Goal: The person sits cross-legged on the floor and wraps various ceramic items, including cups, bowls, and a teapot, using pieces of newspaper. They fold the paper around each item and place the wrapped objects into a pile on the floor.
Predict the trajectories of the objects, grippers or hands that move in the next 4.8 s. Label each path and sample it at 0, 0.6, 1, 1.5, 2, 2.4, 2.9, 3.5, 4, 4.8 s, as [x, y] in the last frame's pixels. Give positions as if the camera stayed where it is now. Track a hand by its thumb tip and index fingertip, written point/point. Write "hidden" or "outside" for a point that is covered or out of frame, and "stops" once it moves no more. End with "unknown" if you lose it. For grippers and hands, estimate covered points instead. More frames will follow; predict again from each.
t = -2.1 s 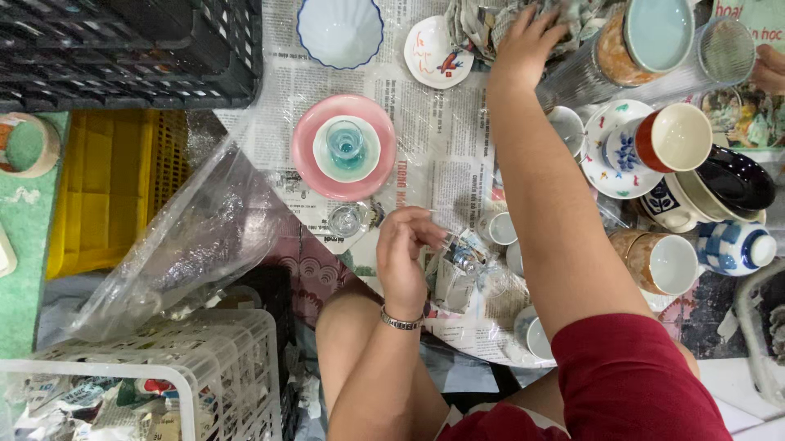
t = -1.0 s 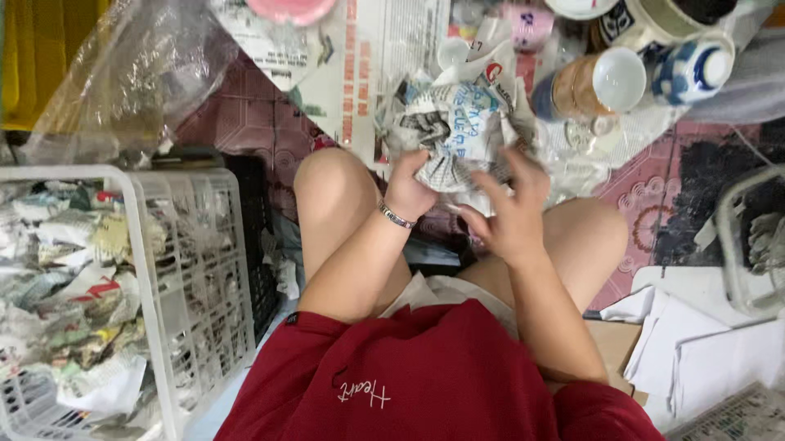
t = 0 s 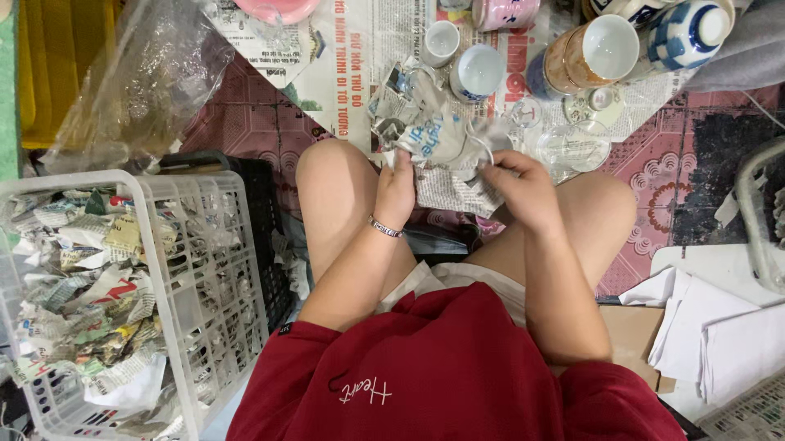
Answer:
white ceramic bowl: [469, 153] [495, 45] [485, 65] [491, 96] stops
newspaper sheet with red SAIGON headline: [451, 186] [418, 138] [416, 136] [447, 183] [444, 219] [434, 192] [460, 215] [447, 184] [414, 166] [418, 172]
newspaper piece with blue lettering: [429, 129] [351, 63] [319, 86] [339, 122] [303, 99] [293, 95] [287, 109] [457, 268] [462, 234] [470, 189]
left hand: [401, 153]/[416, 147] [362, 137]/[379, 116] [364, 141]/[391, 120] [406, 154]/[438, 135] [395, 191]/[450, 148] [292, 122]/[262, 109] [295, 140]/[296, 142] [465, 313]/[467, 332] [427, 211]/[492, 209] [429, 204]/[431, 180]
right hand: [486, 169]/[483, 165] [523, 45]/[527, 31] [511, 49]/[506, 31] [486, 136]/[498, 88] [478, 213]/[475, 182] [486, 217]/[491, 193] [514, 204]/[530, 188] [511, 209]/[521, 181] [492, 249]/[493, 203] [500, 197]/[522, 169]

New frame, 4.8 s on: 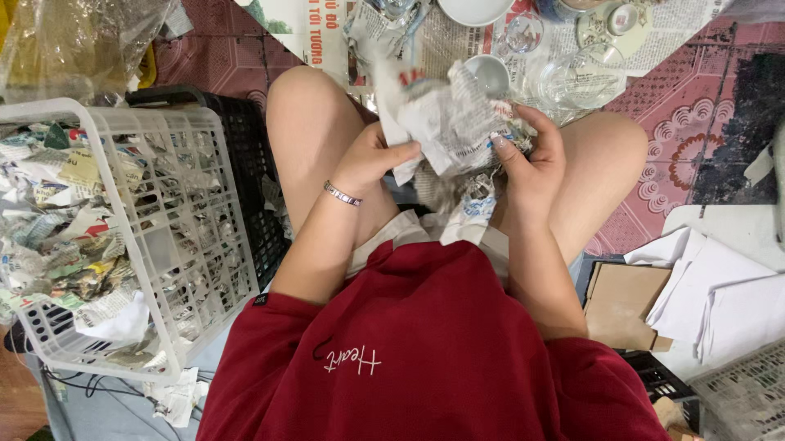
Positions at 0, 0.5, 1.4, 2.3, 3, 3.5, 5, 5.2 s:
newspaper sheet with red SAIGON headline: [407, 110] [402, 107] [393, 127] [407, 106] [391, 89] [380, 96] [385, 103] [386, 104]
newspaper piece with blue lettering: [460, 129] [451, 139] [464, 156] [441, 184] [430, 180] [450, 191] [453, 197] [451, 198]
left hand: [418, 148]/[422, 121] [418, 136]/[418, 117] [419, 167]/[427, 131] [390, 116]/[386, 100] [388, 99]/[389, 84] [387, 112]/[390, 100] [399, 123]/[405, 109] [402, 125]/[408, 112]
right hand: [497, 142]/[524, 110] [481, 155]/[513, 102] [493, 137]/[493, 131] [470, 165]/[470, 144] [469, 181]/[459, 149] [490, 151]/[497, 148] [507, 156]/[522, 108] [500, 143]/[508, 125]

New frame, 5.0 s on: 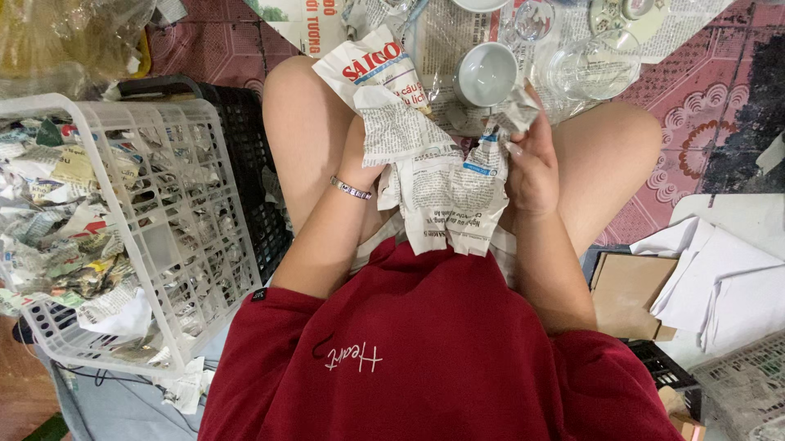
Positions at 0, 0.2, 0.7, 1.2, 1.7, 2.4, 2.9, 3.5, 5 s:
newspaper piece with blue lettering: [454, 196] [452, 197] [456, 197] [456, 198] [460, 186] [466, 186] [467, 193] [459, 190] [502, 111]
right hand: [510, 152]/[526, 103] [503, 139]/[511, 120] [511, 140]/[527, 119] [513, 137]/[530, 109] [551, 128]/[555, 103] [558, 133]/[590, 100] [542, 128]/[565, 107] [506, 140]/[497, 114] [523, 163]/[524, 136]

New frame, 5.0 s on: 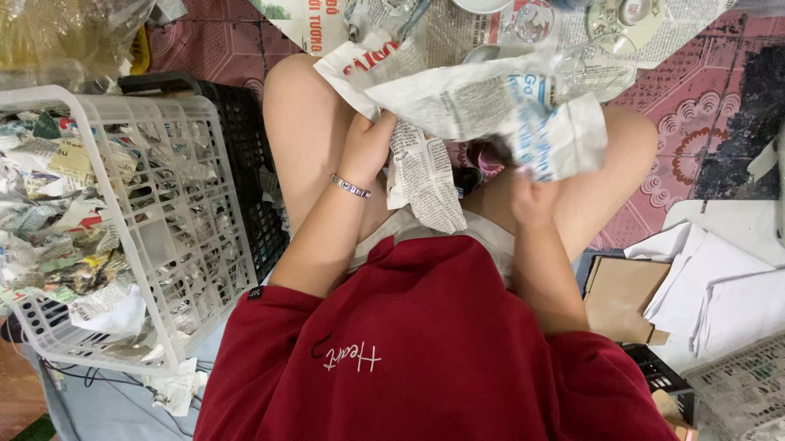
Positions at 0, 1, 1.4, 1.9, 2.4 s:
newspaper sheet with red SAIGON headline: [374, 86] [377, 83] [361, 81] [376, 90] [386, 103]
newspaper piece with blue lettering: [503, 110] [482, 157] [443, 178] [424, 192] [420, 204]
left hand: [394, 110]/[401, 103] [389, 116]/[397, 96] [394, 115]/[390, 88] [400, 106]/[394, 90] [410, 107]/[398, 84]
right hand: [523, 162]/[524, 134] [509, 149]/[511, 122] [472, 181]/[472, 152] [460, 201]/[451, 177] [432, 154]/[447, 123]

